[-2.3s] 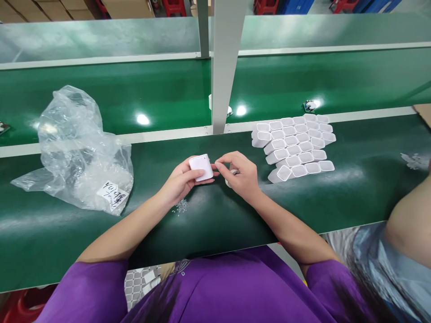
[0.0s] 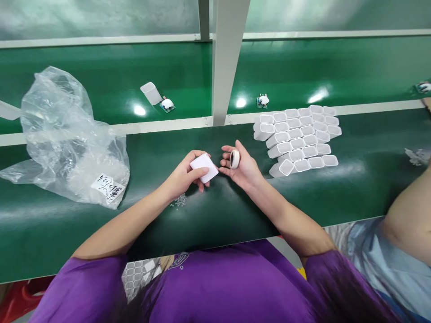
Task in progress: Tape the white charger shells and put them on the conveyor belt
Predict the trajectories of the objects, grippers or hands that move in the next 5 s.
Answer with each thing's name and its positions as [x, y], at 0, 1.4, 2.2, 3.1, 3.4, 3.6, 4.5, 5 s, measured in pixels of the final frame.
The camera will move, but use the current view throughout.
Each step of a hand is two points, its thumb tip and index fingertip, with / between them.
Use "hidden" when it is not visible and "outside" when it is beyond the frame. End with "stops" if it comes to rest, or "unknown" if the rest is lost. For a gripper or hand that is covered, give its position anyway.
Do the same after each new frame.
small white tape roll: [234, 159] [225, 173] [220, 160] [218, 174] [202, 192] [205, 191] [218, 183] [236, 178]
white charger shell: [204, 168] [205, 179] [216, 164] [134, 131] [95, 115] [95, 115] [95, 115] hidden
white charger shell: [263, 131] [263, 131] [263, 131] [263, 131] [263, 131] [263, 131] [265, 128] [212, 149]
small circuit board with white plug: [262, 101] [262, 101] [262, 101] [262, 101] [173, 109] [170, 109] [135, 110] [135, 110]
left hand: [211, 168]/[207, 157] [207, 184]/[206, 168] [199, 160]/[194, 152] [165, 94]/[152, 86] [173, 108]/[171, 108] [181, 119]/[181, 118] [261, 137]/[265, 132] [207, 157]/[203, 141]
right hand: [234, 137]/[225, 147] [222, 164]/[216, 164] [216, 151]/[212, 152] [199, 168]/[206, 176] [192, 193]/[186, 193] [188, 193]/[184, 193] [207, 186]/[207, 190] [219, 169]/[221, 169]

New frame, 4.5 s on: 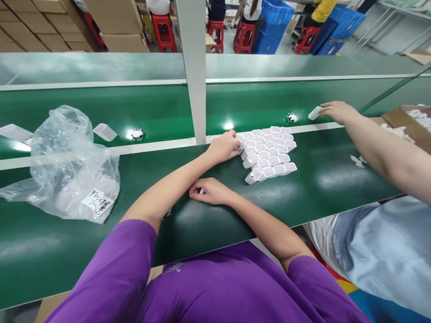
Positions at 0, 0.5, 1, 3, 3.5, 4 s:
small white tape roll: [201, 191] [213, 183] [214, 178] hidden hidden [209, 180]
white charger shell: [239, 144] [195, 162] [197, 177] hidden hidden [181, 182]
left hand: [236, 152]/[238, 147] [189, 167]/[186, 155] [190, 189]/[191, 176] unknown
right hand: [192, 195]/[192, 198] [198, 176]/[202, 178] [200, 179]/[201, 176] unknown

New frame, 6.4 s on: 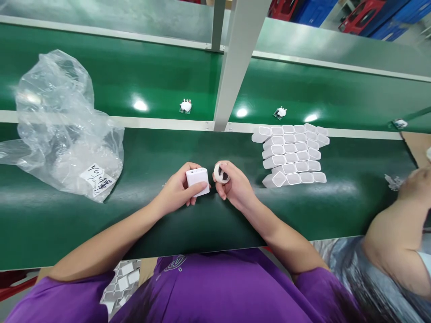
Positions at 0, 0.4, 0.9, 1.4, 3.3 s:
small white tape roll: [221, 173] [222, 182] [219, 187] [221, 186] [207, 187]
left hand: [208, 182]/[200, 174] [207, 186]/[203, 178] [204, 191]/[199, 181] [207, 191]/[202, 183] unknown
right hand: [221, 158]/[218, 166] [219, 174]/[213, 171] [216, 181]/[211, 180] [219, 178]/[214, 176] [193, 180]/[199, 176]

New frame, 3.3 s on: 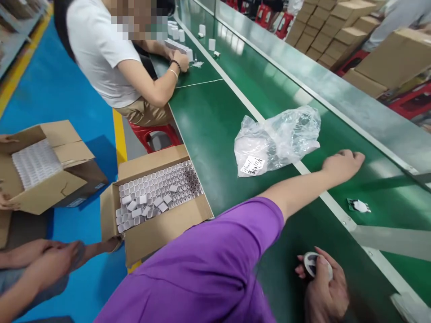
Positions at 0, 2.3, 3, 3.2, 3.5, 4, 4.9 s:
small white tape roll: [315, 265] hidden [294, 239] hidden hidden hidden [290, 250]
white charger shell: outside outside outside outside hidden hidden [348, 242]
bunch of white charger shells: outside outside outside outside outside outside [364, 289]

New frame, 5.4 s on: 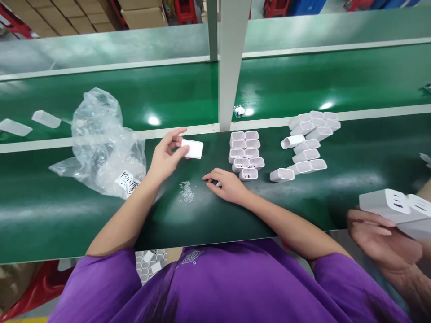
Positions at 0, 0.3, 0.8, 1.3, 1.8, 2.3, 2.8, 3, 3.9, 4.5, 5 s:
small white tape roll: [217, 184] hidden hidden hidden [218, 181] [222, 177] [219, 186] [219, 185] [217, 185] [222, 182] [214, 190]
white charger shell: [192, 149] [182, 152] [179, 155] [179, 159] [188, 172] [191, 174] [195, 176] [200, 174] [202, 177] [201, 178] [196, 174]
left hand: [188, 147]/[189, 132] [174, 152]/[177, 147] [176, 163]/[179, 145] [185, 164]/[178, 150] [198, 179]/[182, 163] [200, 182]/[187, 166] [204, 177]/[198, 164] [202, 177]/[200, 164] [209, 187]/[198, 170] [210, 189]/[197, 171] [205, 182]/[193, 167]
right hand: [206, 183]/[201, 180] [196, 188]/[196, 185] [199, 185]/[198, 183] [201, 182]/[199, 183] [206, 169]/[204, 171] [209, 168]/[205, 168] [207, 169]/[205, 172] [210, 167]/[207, 169] [211, 169]/[205, 170] [211, 172]/[205, 171] [208, 174]/[200, 169]

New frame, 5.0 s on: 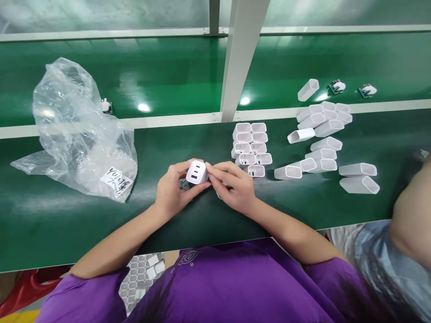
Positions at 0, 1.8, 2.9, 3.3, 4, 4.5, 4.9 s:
small white tape roll: [221, 193] [218, 189] [204, 195] [211, 186] hidden hidden [228, 182]
white charger shell: [197, 172] [208, 170] [108, 98] stops
white charger shell: [242, 128] [242, 128] [242, 128] [213, 137] [215, 129] [220, 127] [191, 162]
left hand: [208, 182]/[194, 165] [200, 164]/[195, 156] [224, 140]/[225, 130] [212, 150]/[208, 148] [188, 147]/[180, 145] [221, 133]/[219, 119] [195, 159]/[194, 148]
right hand: [214, 174]/[203, 168] [203, 169]/[202, 161] [192, 195]/[189, 198] [201, 184]/[196, 183] [193, 192]/[191, 191] [197, 190]/[196, 189] [210, 168]/[208, 170]

